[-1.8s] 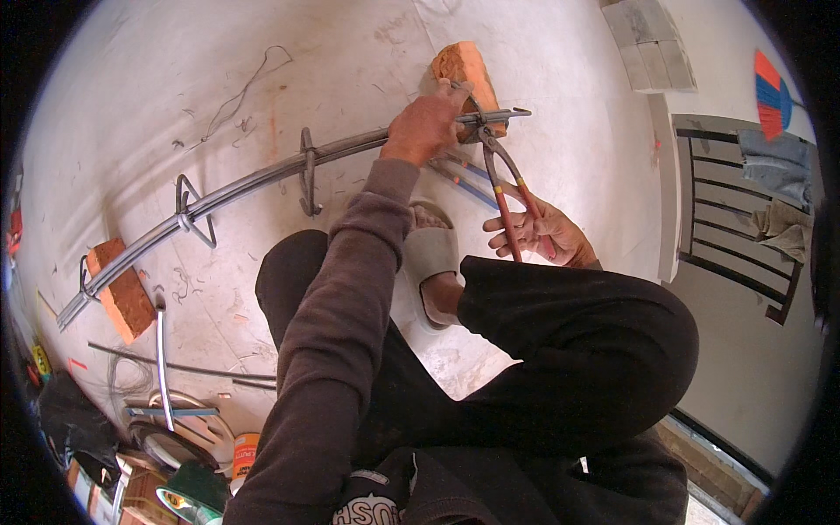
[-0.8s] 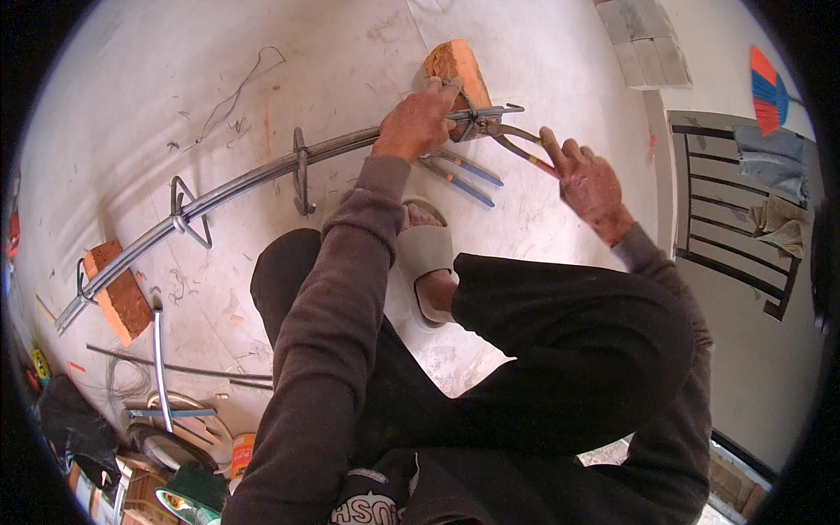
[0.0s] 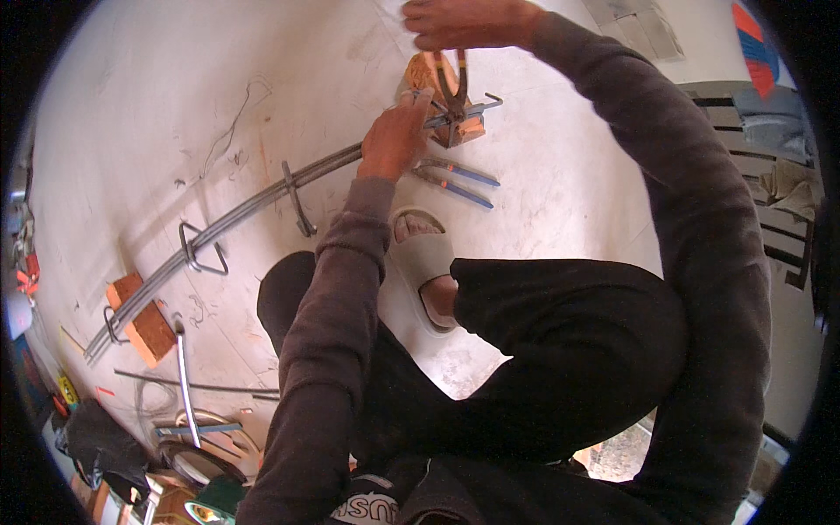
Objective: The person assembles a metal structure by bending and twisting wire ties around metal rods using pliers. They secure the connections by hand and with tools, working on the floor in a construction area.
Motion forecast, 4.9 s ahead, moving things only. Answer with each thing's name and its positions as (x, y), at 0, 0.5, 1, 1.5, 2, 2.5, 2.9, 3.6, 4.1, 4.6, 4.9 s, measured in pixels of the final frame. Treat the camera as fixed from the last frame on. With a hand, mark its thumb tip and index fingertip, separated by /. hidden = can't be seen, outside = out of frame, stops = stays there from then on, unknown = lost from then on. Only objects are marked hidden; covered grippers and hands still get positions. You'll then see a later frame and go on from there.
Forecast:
red-handled pincer pliers: (450, 66) (509, 92) (504, 179) (500, 182) (519, 153) (492, 182) (514, 166) (506, 190) (491, 195) (498, 195) (510, 194)
left hand: (423, 132)/(427, 92) (420, 133)/(430, 93) (422, 136)/(433, 96) (421, 134)/(428, 96) (491, 143)/(472, 141) (507, 168)/(506, 183) (450, 142)/(433, 116) (428, 133)/(435, 117) (423, 131)/(434, 109) (428, 131)/(438, 105) (423, 136)/(421, 109)
right hand: (437, 40)/(447, 31) (546, 76)/(534, 73) (515, 213)/(501, 211) (505, 227)/(491, 208) (544, 187)/(543, 157) (500, 222)/(504, 188) (538, 195)/(535, 168) (521, 225)/(504, 211) (507, 238)/(476, 222) (518, 241)/(486, 213) (520, 243)/(481, 212)

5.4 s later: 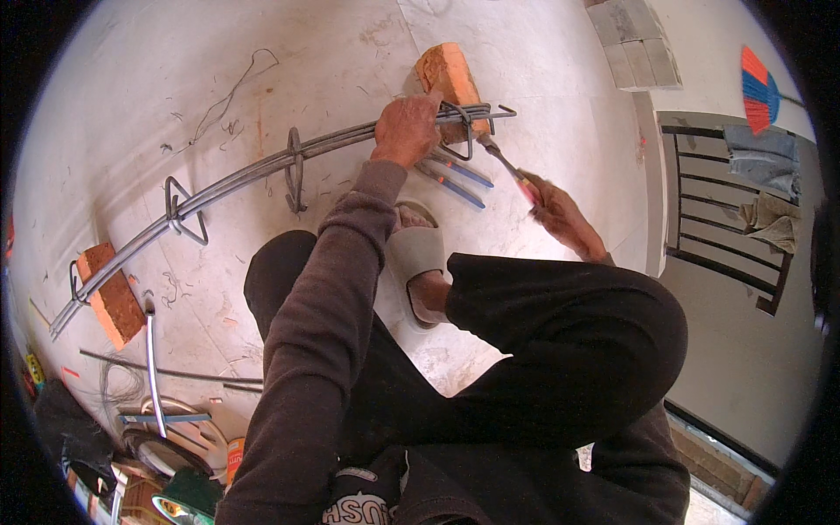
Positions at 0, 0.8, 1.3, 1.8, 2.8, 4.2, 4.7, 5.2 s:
red-handled pincer pliers: (516, 175) (540, 118) (534, 112) (527, 103) (524, 136) (515, 170) (486, 188) (509, 168)
left hand: (428, 123)/(432, 110) (425, 122)/(446, 94) (435, 123)/(433, 110) (436, 124)/(430, 113) (465, 151)/(445, 104) (441, 129)/(449, 100) (443, 124)/(443, 106) (443, 117)/(446, 106)
right hand: (532, 216)/(522, 176) (569, 132)/(539, 90) (567, 121)/(541, 76) (552, 88)/(538, 71) (546, 143)/(551, 148) (527, 184)/(525, 179) (491, 206)/(476, 217) (520, 183)/(519, 176)

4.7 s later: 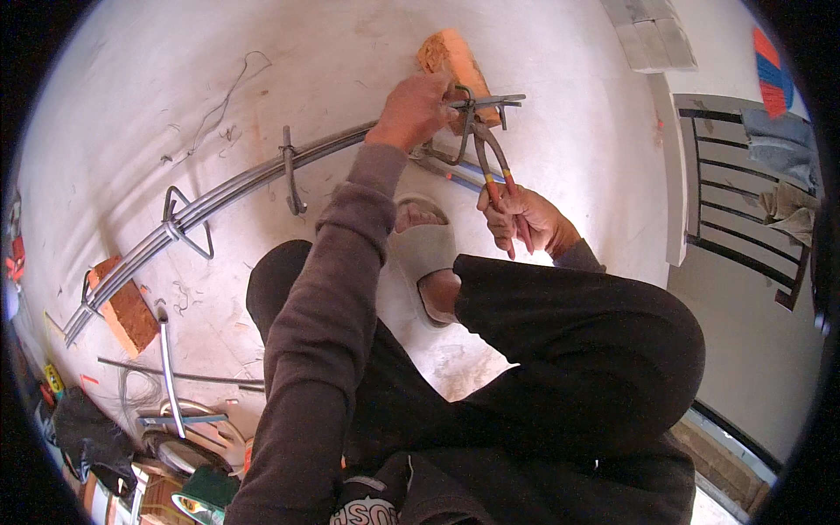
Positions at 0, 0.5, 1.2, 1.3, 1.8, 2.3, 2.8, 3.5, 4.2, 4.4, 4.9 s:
red-handled pincer pliers: (496, 177) (522, 155) (487, 172) (495, 154) (486, 170) (474, 162) (489, 145) (467, 169) (494, 176) (478, 187) (454, 208)
steel rod frame with stirrups: (264, 173) (265, 175) (256, 172) (255, 175) (256, 178) (248, 180) stops
left hand: (448, 112)/(447, 94) (447, 105)/(450, 93) (446, 103)/(458, 87) (441, 107)/(453, 91) (462, 112)/(463, 95) (443, 110)/(444, 89) (439, 114)/(439, 94) (437, 114)/(440, 97) (426, 117)/(427, 102) (426, 119)/(429, 105) (427, 119)/(421, 114)
right hand: (501, 195)/(487, 207) (533, 170)/(532, 163) (477, 191)/(469, 196) (502, 167)/(506, 172) (490, 200)/(472, 184) (482, 192)/(455, 184) (503, 162)/(498, 152) (486, 201)/(452, 178) (500, 203)/(493, 195) (486, 215)/(481, 207) (487, 175)/(481, 146)

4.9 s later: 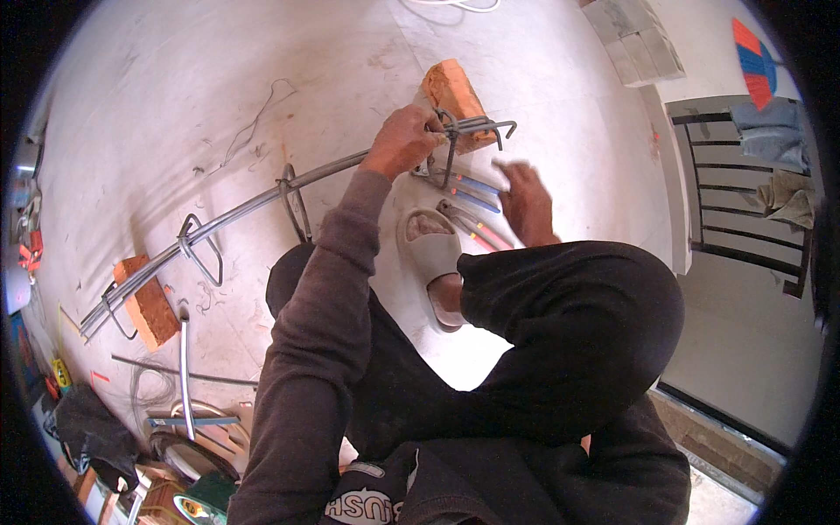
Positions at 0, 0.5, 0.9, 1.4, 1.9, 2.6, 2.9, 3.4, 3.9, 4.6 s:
left hand: (442, 139)/(437, 133) (441, 143)/(432, 145) (447, 150)/(435, 139) (451, 148)/(426, 135) (436, 149)/(425, 137) (425, 133)/(429, 111) (427, 135)/(426, 120) (434, 130)/(428, 119) (428, 130)/(430, 117) (436, 139)/(433, 122)
right hand: (504, 195)/(497, 165) (503, 132)/(499, 141) (502, 122)/(498, 129) (504, 115)/(498, 124) (476, 115)/(471, 116) (450, 125)/(448, 127) (455, 125)/(456, 126) (467, 143)/(467, 135) (477, 116)/(478, 119) (480, 125)/(480, 125)

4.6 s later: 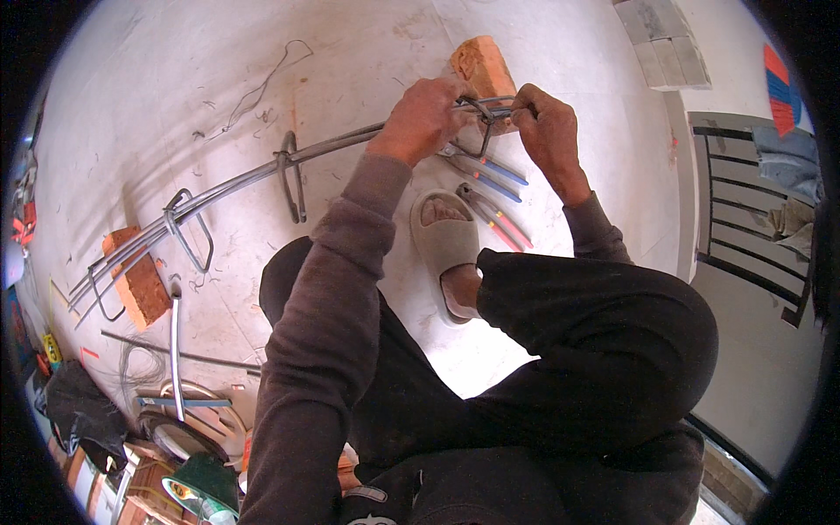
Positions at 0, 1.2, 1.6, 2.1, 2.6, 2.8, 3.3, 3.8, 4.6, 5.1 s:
left hand: (471, 116)/(469, 97) (457, 108)/(458, 96) (468, 114)/(466, 99) (456, 100)/(441, 92) (469, 102)/(457, 88) (465, 103)/(459, 84) (493, 108)/(491, 111) (503, 104)/(497, 115) (510, 106)/(486, 125) (504, 109)/(486, 124)
right hand: (521, 108)/(521, 108) (483, 140)/(485, 141) (527, 117)/(527, 102) (520, 100)/(521, 98) (521, 106)/(524, 98) (505, 113)/(507, 101) (502, 116)/(508, 109) (495, 133)/(501, 123) (515, 123)/(517, 125) (527, 135)/(534, 127)

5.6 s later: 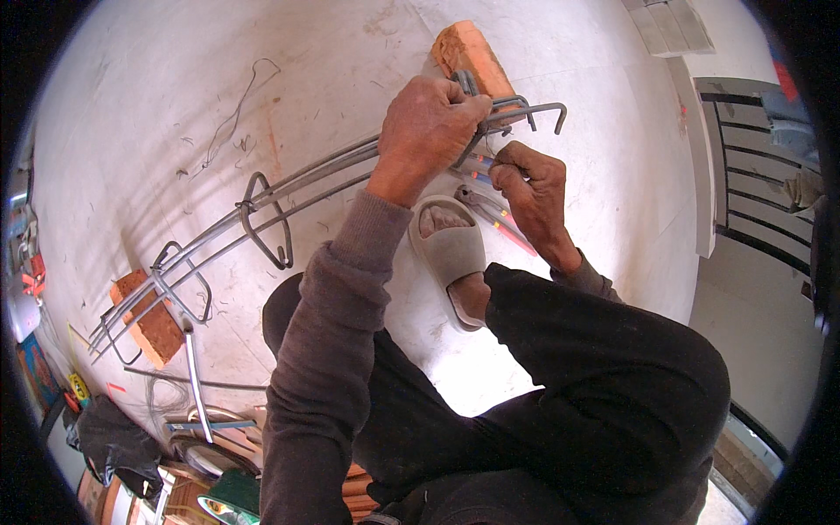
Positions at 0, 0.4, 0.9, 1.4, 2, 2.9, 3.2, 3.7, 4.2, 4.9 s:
left hand: (489, 105)/(469, 123) (487, 105)/(467, 124) (479, 103)/(462, 121) (478, 102)/(461, 126) (479, 112)/(461, 129) (476, 117)/(469, 132) (476, 121)/(465, 131) (461, 135)/(464, 128) (450, 127)/(453, 118) (448, 151)/(449, 139)
right hand: (495, 173)/(497, 172) (512, 140)/(507, 147) (490, 143)/(486, 159) (494, 164)/(495, 182) (506, 87)/(511, 90) (485, 143)/(494, 145) (489, 146)/(490, 140) (500, 127)/(504, 129) (495, 131)/(498, 133) (490, 127)/(494, 126)

